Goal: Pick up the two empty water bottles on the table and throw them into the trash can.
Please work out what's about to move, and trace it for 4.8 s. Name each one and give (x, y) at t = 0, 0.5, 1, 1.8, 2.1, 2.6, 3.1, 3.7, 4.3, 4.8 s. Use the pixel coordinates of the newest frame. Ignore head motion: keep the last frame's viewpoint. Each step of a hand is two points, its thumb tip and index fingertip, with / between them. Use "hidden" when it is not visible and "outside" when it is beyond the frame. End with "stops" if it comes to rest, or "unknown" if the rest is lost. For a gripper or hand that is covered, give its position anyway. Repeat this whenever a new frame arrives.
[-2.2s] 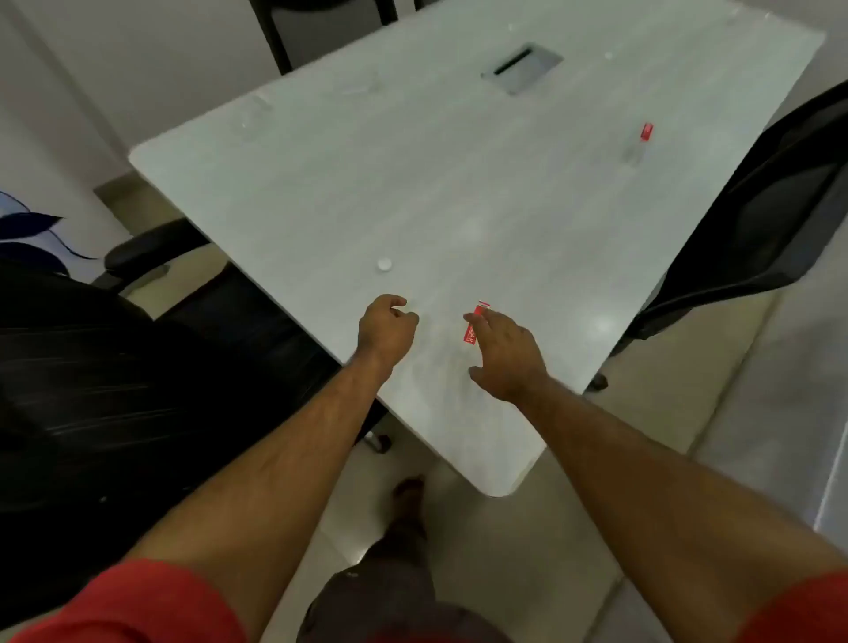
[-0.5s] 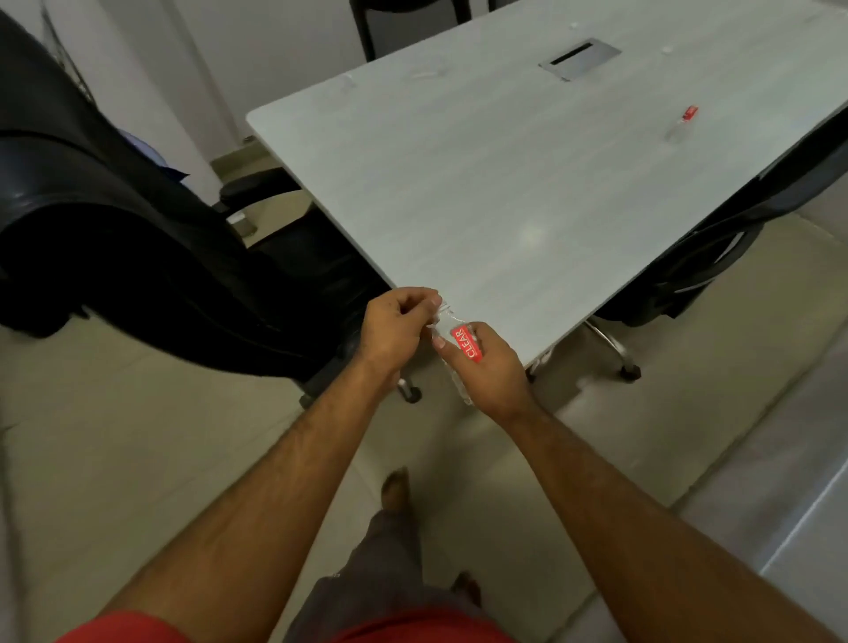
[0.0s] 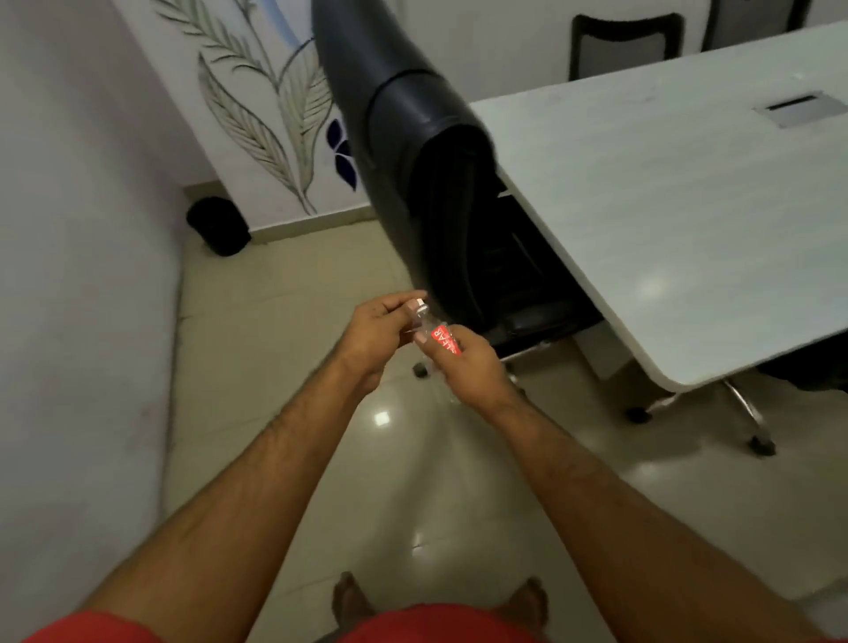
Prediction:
clear plastic bottle with red label: (445, 345) (186, 279) (156, 152) (282, 46) (347, 38) (472, 66) (526, 103) (500, 106) (406, 70) (276, 74)
clear plastic bottle with red label: (547, 100) (547, 100) (547, 100) (547, 100) (547, 100) (547, 100) (547, 100) (516, 88) (384, 41) (252, 57)
white bottle cap: (419, 304) (151, 245) (134, 127) (289, 23) (358, 14) (489, 42) (549, 86) (523, 89) (422, 49) (284, 55)
left hand: (415, 305)/(424, 297) (129, 236)/(142, 232) (106, 111)/(125, 114) (270, 6)/(278, 5) outside (471, 28)/(473, 32) (553, 77)/(539, 93) (516, 73)/(517, 82) (380, 17)/(376, 22) (239, 29)/(246, 32)
right hand: (419, 331)/(425, 346) (128, 267)/(165, 274) (110, 132)/(140, 155) (268, 8)/(261, 27) outside/(334, 17) (474, 26)/(467, 45) (534, 68)/(526, 80) (502, 67)/(495, 81) (390, 35)/(385, 44) (251, 41)/(249, 49)

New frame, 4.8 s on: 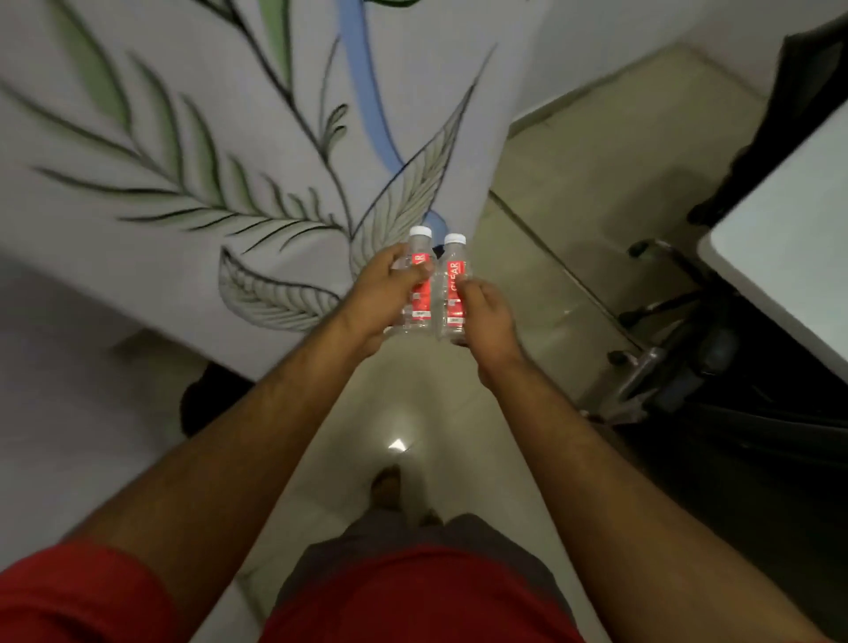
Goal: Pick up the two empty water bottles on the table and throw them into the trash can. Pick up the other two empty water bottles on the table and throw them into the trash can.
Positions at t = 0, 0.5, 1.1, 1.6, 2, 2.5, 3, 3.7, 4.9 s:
clear plastic bottle with red label: (454, 288) (215, 431) (195, 414) (241, 405) (242, 411) (242, 411) hidden hidden hidden
clear plastic bottle with red label: (419, 281) (163, 464) (162, 433) (221, 416) (226, 421) (226, 421) hidden hidden hidden
white bottle cap: (454, 239) (186, 393) (176, 393) (229, 389) (235, 399) (235, 399) hidden hidden hidden
left hand: (431, 263)/(432, 256) (132, 470)/(129, 466) (134, 426)/(134, 435) (197, 405)/(199, 417) (169, 432)/(169, 430) (223, 386)/(224, 378) (606, 208)/(603, 194) outside outside
right hand: (459, 281)/(443, 289) (157, 460)/(180, 448) (151, 424)/(160, 417) (214, 410)/(218, 409) (198, 420)/(191, 421) (250, 379)/(244, 381) (684, 238)/(678, 239) outside outside

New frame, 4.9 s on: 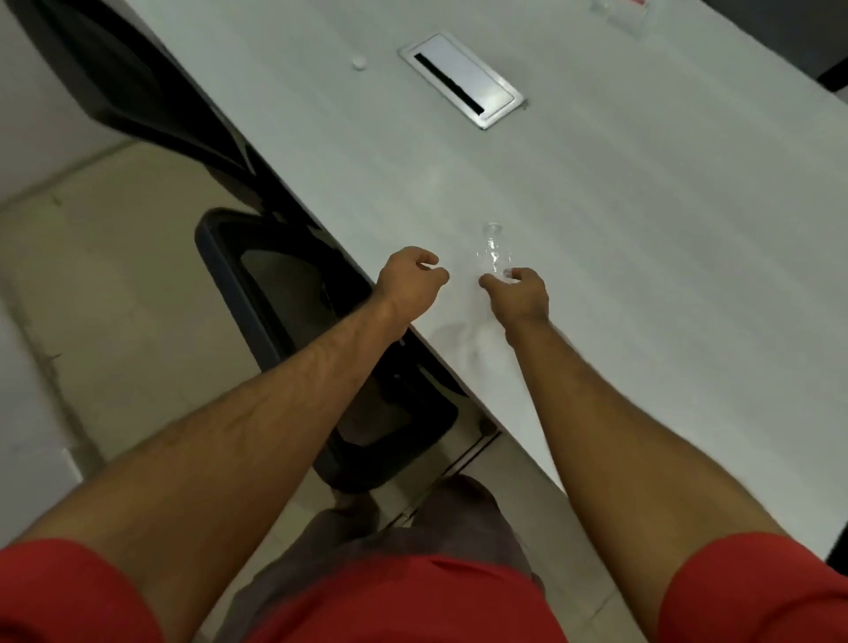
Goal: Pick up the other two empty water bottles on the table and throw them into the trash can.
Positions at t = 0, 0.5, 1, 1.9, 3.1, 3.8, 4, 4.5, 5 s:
clear plastic bottle with red label: (496, 257) (392, 141) (352, 83) outside outside outside outside outside outside
white bottle cap: (358, 62) (358, 62) (362, 63) outside outside outside outside outside outside
left hand: (438, 265)/(431, 255) (358, 113)/(354, 108) (354, 68)/(354, 48) outside outside outside outside outside outside
right hand: (477, 272)/(497, 271) (379, 160)/(402, 163) (343, 101)/(370, 110) (160, 7)/(202, 21) outside outside outside outside outside

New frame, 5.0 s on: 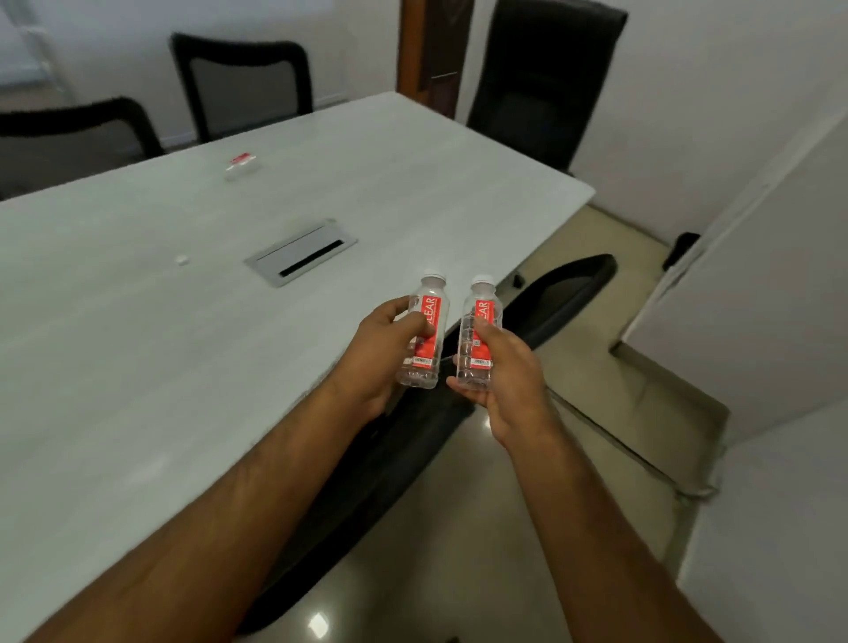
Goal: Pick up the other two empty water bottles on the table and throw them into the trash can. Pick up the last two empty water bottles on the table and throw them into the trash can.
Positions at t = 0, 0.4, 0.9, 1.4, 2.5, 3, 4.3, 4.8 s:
clear plastic bottle with red label: (480, 333) (671, 295) (731, 217) (736, 162) (734, 131) (741, 156) hidden hidden
clear plastic bottle with red label: (424, 331) (624, 276) (697, 201) (704, 157) (717, 127) (732, 157) hidden hidden
white bottle cap: (484, 281) (681, 255) (741, 190) (742, 141) (742, 122) (754, 153) hidden hidden
left hand: (442, 321)/(437, 299) (653, 261)/(640, 247) (714, 191)/(704, 188) (719, 147)/(708, 144) (721, 121)/(721, 120) (737, 147)/(739, 152) (725, 178)/(724, 182) (729, 111)/(731, 117)
right hand: (490, 319)/(485, 322) (685, 274)/(676, 280) (738, 209)/(729, 214) (744, 154)/(738, 159) (734, 126)/(736, 134) (740, 154)/(741, 158) (723, 181)/(723, 183) (720, 110)/(719, 113)

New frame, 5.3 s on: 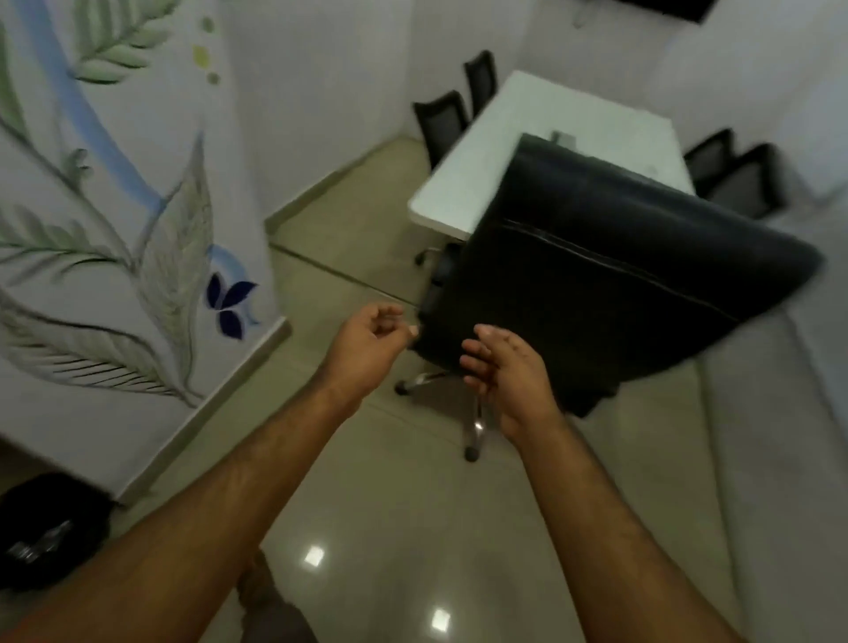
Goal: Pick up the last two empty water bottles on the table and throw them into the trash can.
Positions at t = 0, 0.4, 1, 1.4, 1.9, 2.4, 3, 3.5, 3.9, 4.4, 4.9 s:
clear plastic bottle with red label: hidden (650, 172) (650, 172) (650, 172) (650, 172) (650, 172) (650, 172) (647, 168) (628, 143) (611, 134) (639, 128)
white bottle cap: hidden hidden (594, 134) (594, 134) (594, 134) (594, 134) (594, 134) (594, 134) (594, 134) (594, 133) (630, 128)
left hand: (413, 327)/(405, 311) (755, 375)/(742, 351) outside outside (800, 189)/(788, 185) (751, 143)/(741, 140) (694, 150)/(680, 148) (656, 164)/(643, 163) (636, 137)/(624, 139) (617, 129)/(609, 132) (646, 124)/(637, 124)
right hand: (479, 333)/(473, 334) (820, 388)/(812, 387) outside outside (827, 199)/(817, 203) (770, 145)/(762, 150) (704, 132)/(698, 138) (659, 149)/(657, 154) (627, 137)/(626, 138) (599, 130)/(594, 132) (635, 128)/(629, 127)

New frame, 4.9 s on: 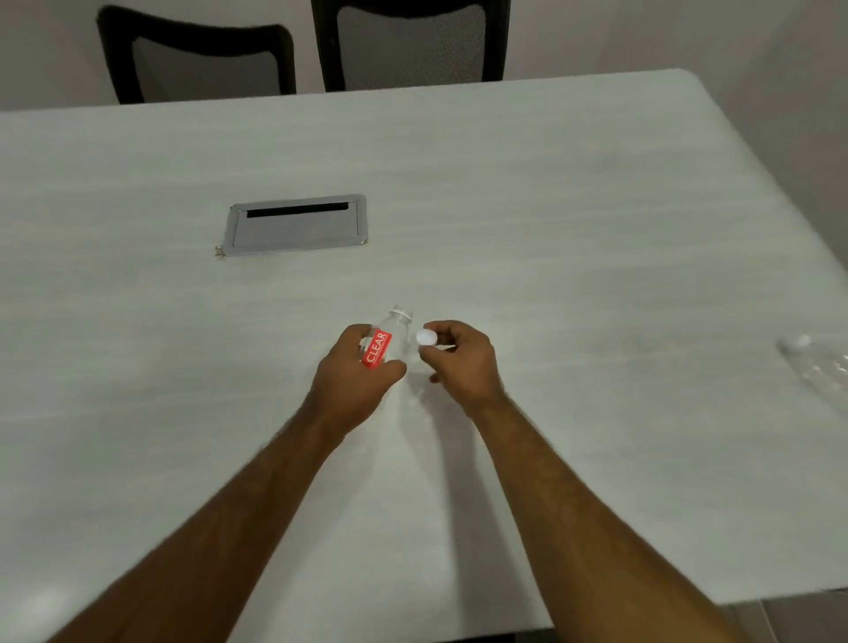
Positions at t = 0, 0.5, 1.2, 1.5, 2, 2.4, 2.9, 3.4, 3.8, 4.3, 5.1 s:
clear plastic bottle with red label: (379, 350) (365, 414) (537, 458) (710, 450) (701, 473) (638, 509) (624, 516) (713, 547) (810, 470) (823, 394) (662, 548)
clear plastic bottle with red label: (819, 366) (819, 366) (819, 366) (819, 366) (819, 366) (819, 366) (819, 366) (819, 366) (819, 366) (824, 376) (669, 474)
white bottle cap: (427, 338) (432, 377) (634, 457) (807, 429) (819, 451) (733, 461) (727, 504) (811, 532) outside (847, 352) (669, 478)
left hand: (403, 363)/(381, 335) (382, 451)/(388, 403) (572, 526)/(587, 440) (765, 502)/(751, 436) (763, 509)/(749, 462) (705, 545)/(685, 503) (696, 587)/(653, 472) (799, 604)/(753, 521) outside outside/(846, 393) (711, 545)/(689, 532)
right hand: (424, 349)/(427, 332) (427, 411)/(426, 372) (671, 477)/(644, 459) (841, 430)/(801, 438) (847, 447)/(823, 472) (769, 486)/(723, 450) (754, 483)/(732, 531) (831, 491)/(838, 557) outside outside (747, 526)/(710, 505)

